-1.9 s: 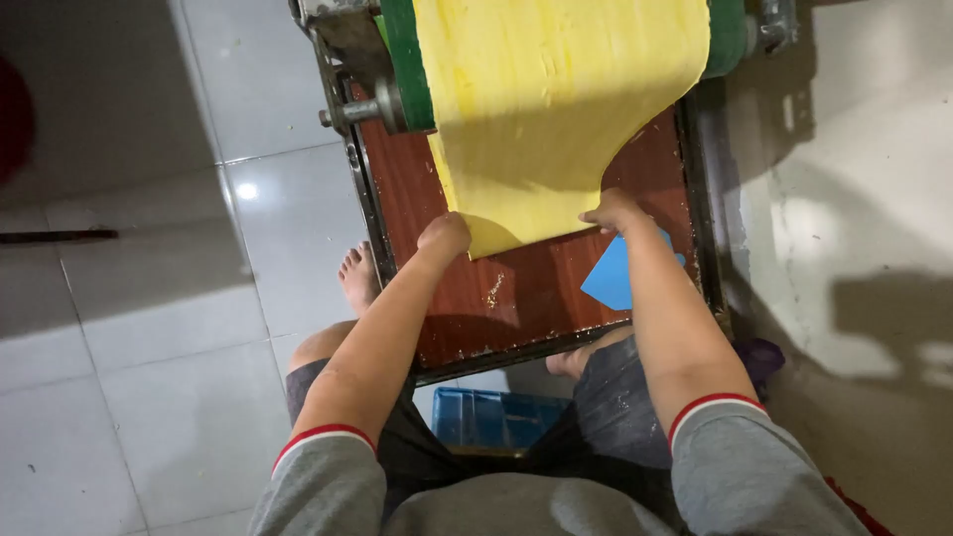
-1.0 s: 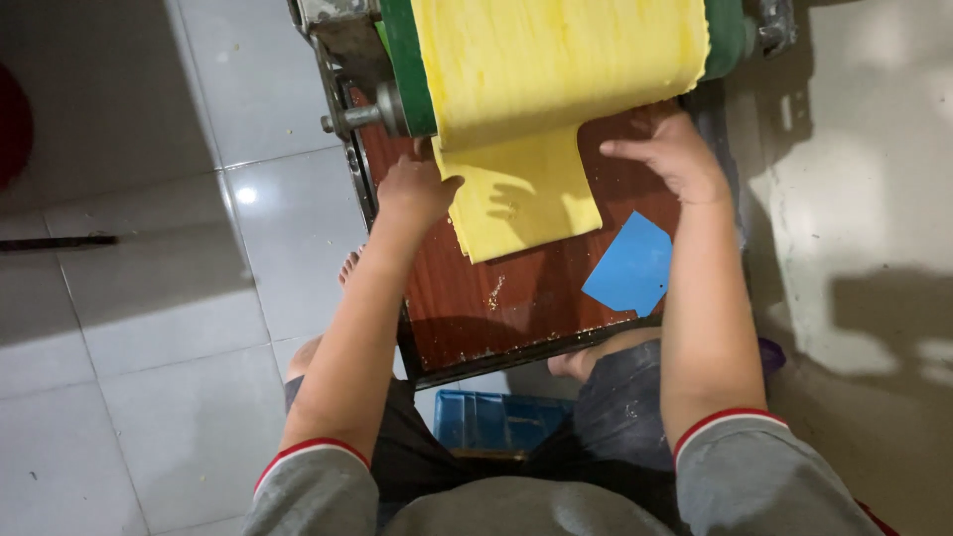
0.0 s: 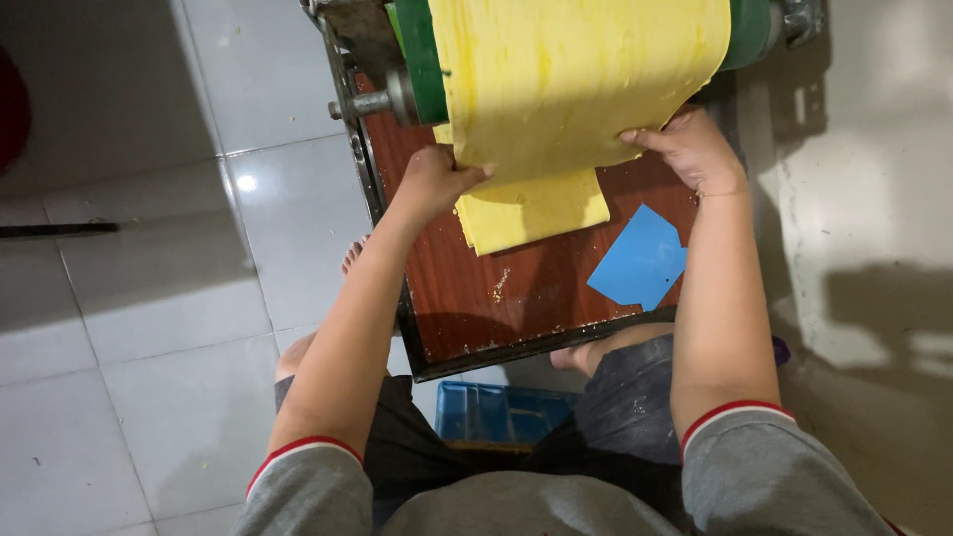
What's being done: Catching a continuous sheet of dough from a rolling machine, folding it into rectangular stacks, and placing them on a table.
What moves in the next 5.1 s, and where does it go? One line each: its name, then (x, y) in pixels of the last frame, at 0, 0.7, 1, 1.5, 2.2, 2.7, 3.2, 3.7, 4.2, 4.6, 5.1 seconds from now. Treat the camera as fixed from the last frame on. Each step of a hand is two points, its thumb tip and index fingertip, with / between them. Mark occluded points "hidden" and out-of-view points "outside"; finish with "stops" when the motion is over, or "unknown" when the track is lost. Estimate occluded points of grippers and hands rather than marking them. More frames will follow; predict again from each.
yellow dough sheet: (558, 113) (552, 121) (547, 126) (541, 130) (544, 123) (552, 117) (560, 118) (561, 131) (560, 136) stops
left hand: (493, 173)/(438, 177) (489, 229)/(456, 213) (488, 248)/(460, 243) (477, 270)/(456, 249) (491, 192)/(421, 136) (500, 142)/(478, 122) (498, 144)/(487, 131) (503, 161)/(489, 179) (496, 205)/(471, 189) (498, 234)/(468, 218) (506, 265)/(482, 256)
right hand: (623, 138)/(620, 121) (581, 186)/(602, 187) (581, 202)/(605, 204) (589, 206)/(606, 189) (598, 164)/(620, 135) (647, 119)/(660, 81) (647, 113)/(655, 83) (630, 138)/(696, 153) (614, 171)/(632, 173) (604, 196)/(611, 186) (591, 222)/(608, 212)

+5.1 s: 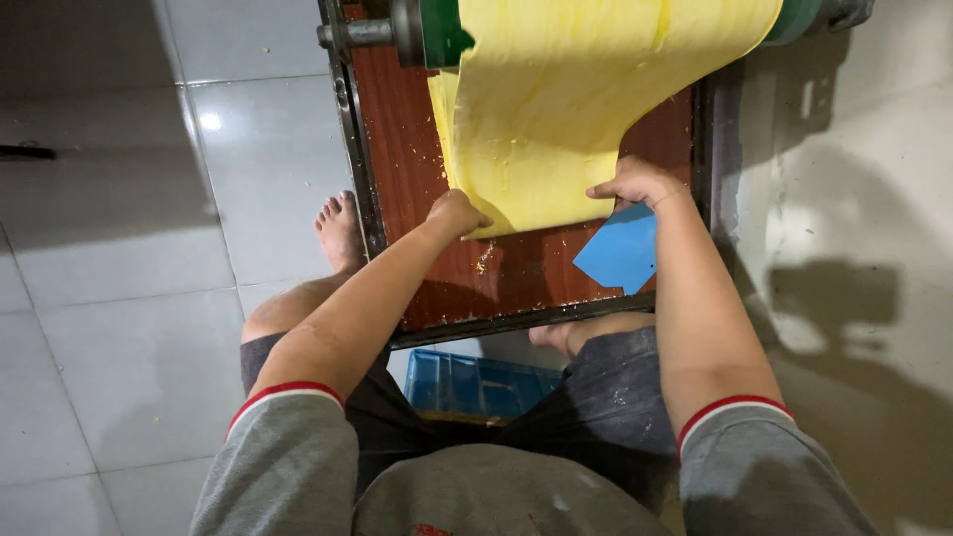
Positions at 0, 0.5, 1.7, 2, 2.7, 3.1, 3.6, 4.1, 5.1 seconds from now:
yellow dough sheet: (558, 104) (549, 107) (557, 98) (560, 101) (563, 113) (556, 116) (550, 119) (542, 121) (568, 86)
left hand: (493, 231)/(468, 219) (456, 233)/(452, 223) (502, 105)/(497, 90) (511, 106)/(505, 93) (484, 171)/(465, 154) (481, 206)/(465, 194) (476, 238)/(453, 224) (466, 237)/(450, 227) (482, 146)/(424, 87)
right hand: (586, 193)/(604, 185) (598, 199)/(602, 182) (671, 82)/(691, 40) (653, 100)/(660, 64) (601, 172)/(607, 151) (589, 199)/(599, 190) (591, 205)/(596, 193) (588, 217)/(605, 214) (665, 99)/(729, 52)

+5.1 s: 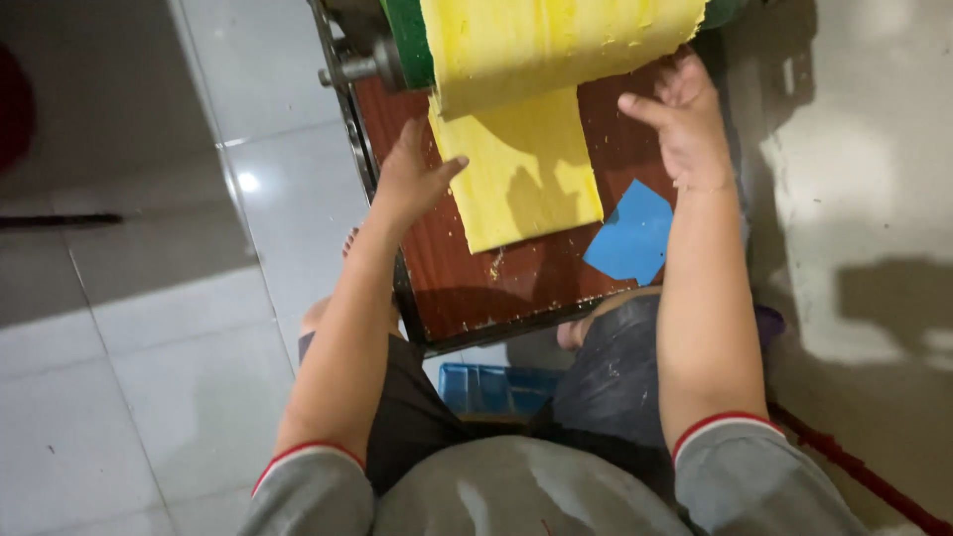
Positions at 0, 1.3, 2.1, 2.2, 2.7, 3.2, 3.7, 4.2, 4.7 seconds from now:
yellow dough sheet: (533, 98) (531, 123) (508, 117) (505, 117) (499, 118) (504, 118) (514, 119) (524, 123) (515, 125)
left hand: (465, 160)/(411, 118) (470, 178)/(432, 191) (473, 232)/(460, 239) (476, 236)/(461, 241) (473, 261)/(465, 249) (453, 192)/(416, 152) (468, 155)/(451, 118) (479, 138)/(474, 129) (481, 178)/(462, 196)
right hand: (624, 97)/(678, 47) (602, 158)/(655, 151) (584, 207)/(598, 197) (584, 208)/(593, 199) (586, 216)/(594, 203) (601, 182)/(612, 148) (598, 108)/(629, 60) (615, 100)/(629, 64) (592, 138)/(597, 135)

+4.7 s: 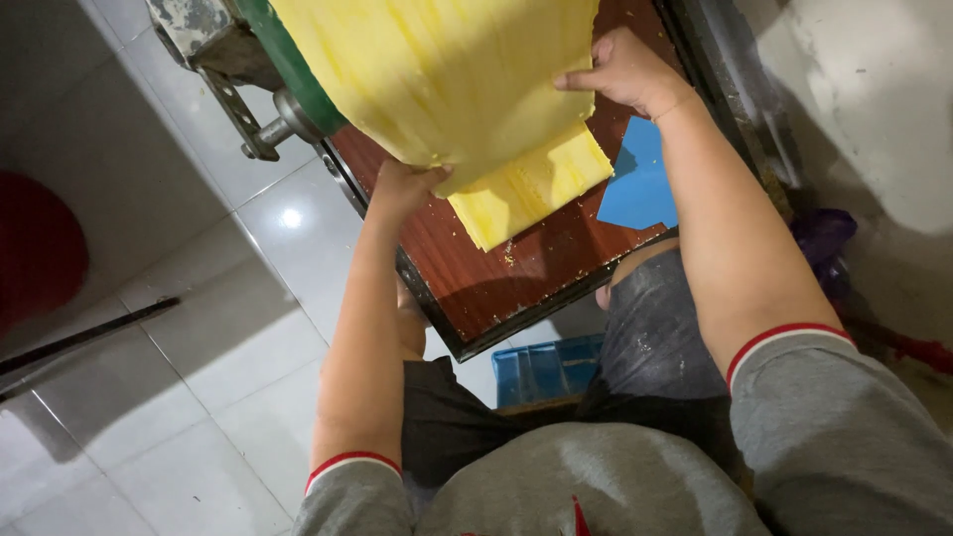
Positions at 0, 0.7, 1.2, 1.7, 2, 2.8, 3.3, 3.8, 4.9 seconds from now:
left hand: (452, 168)/(442, 191) (476, 222)/(462, 229) (472, 245)/(468, 238) (438, 221)/(428, 208) (427, 166)/(361, 122) (450, 170)/(440, 156) (477, 209)/(455, 205) (481, 227)/(463, 225) (428, 169)/(364, 124)
right hand: (554, 86)/(560, 80) (574, 147)/(587, 140) (589, 163)/(591, 157) (584, 138)/(594, 133) (556, 91)/(579, 26) (556, 98)/(621, 63) (569, 135)/(607, 110) (583, 156)/(602, 130) (563, 93)/(582, 26)

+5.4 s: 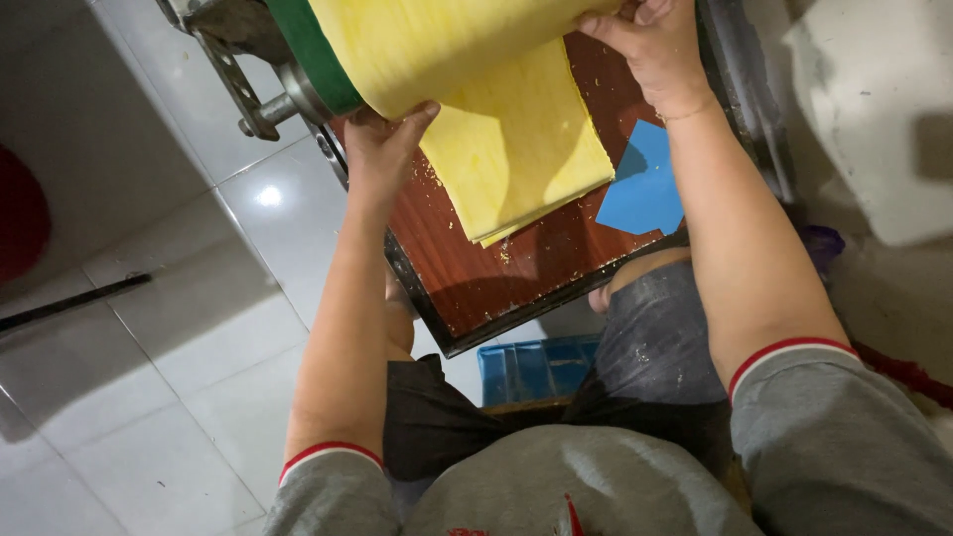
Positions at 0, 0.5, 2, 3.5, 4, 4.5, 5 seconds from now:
yellow dough sheet: (488, 92) (490, 97) (488, 107) (487, 103) (490, 106) (488, 111) (490, 115)
left hand: (434, 108)/(431, 96) (443, 119)/(439, 128) (471, 217)/(447, 207) (427, 126)/(413, 111) (441, 151)/(420, 143) (452, 164)/(438, 148) (468, 208)/(449, 203)

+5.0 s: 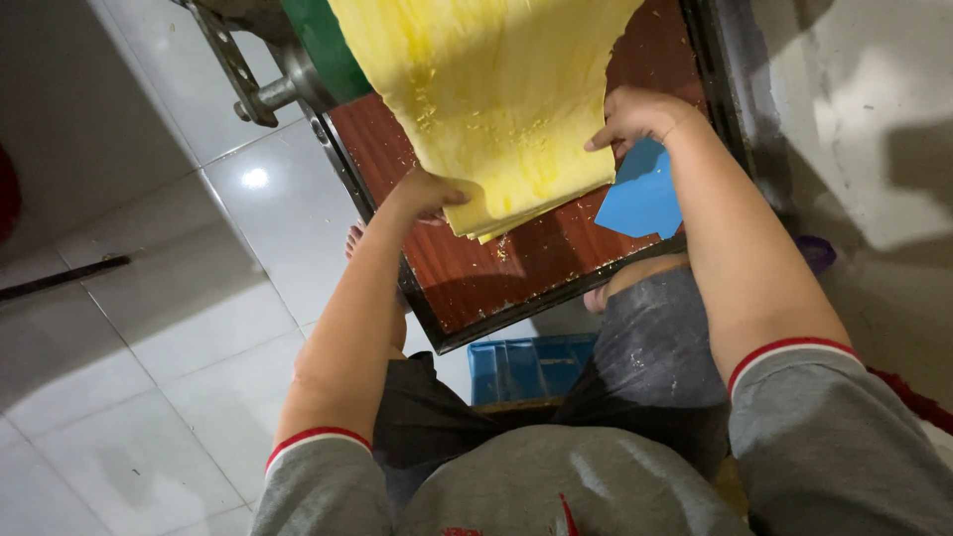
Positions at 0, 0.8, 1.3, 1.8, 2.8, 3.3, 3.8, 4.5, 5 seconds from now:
yellow dough sheet: (494, 104) (488, 108) (490, 96) (493, 83) (511, 88) (521, 93) (518, 97) (514, 106) (509, 105)
left hand: (467, 199)/(447, 193) (479, 218)/(455, 232) (429, 154)/(381, 129) (443, 99)/(435, 87) (460, 150)/(453, 151) (478, 204)/(463, 199) (478, 215)/(476, 217) (484, 230)/(467, 245) (487, 232)/(462, 250)
right hand: (587, 151)/(614, 129) (584, 167)/(608, 149) (593, 118)/(601, 86) (603, 0)/outside (595, 86)/(595, 64) (594, 148)/(593, 122) (608, 157)/(617, 145) (609, 174)/(626, 162) (604, 184)/(628, 176)

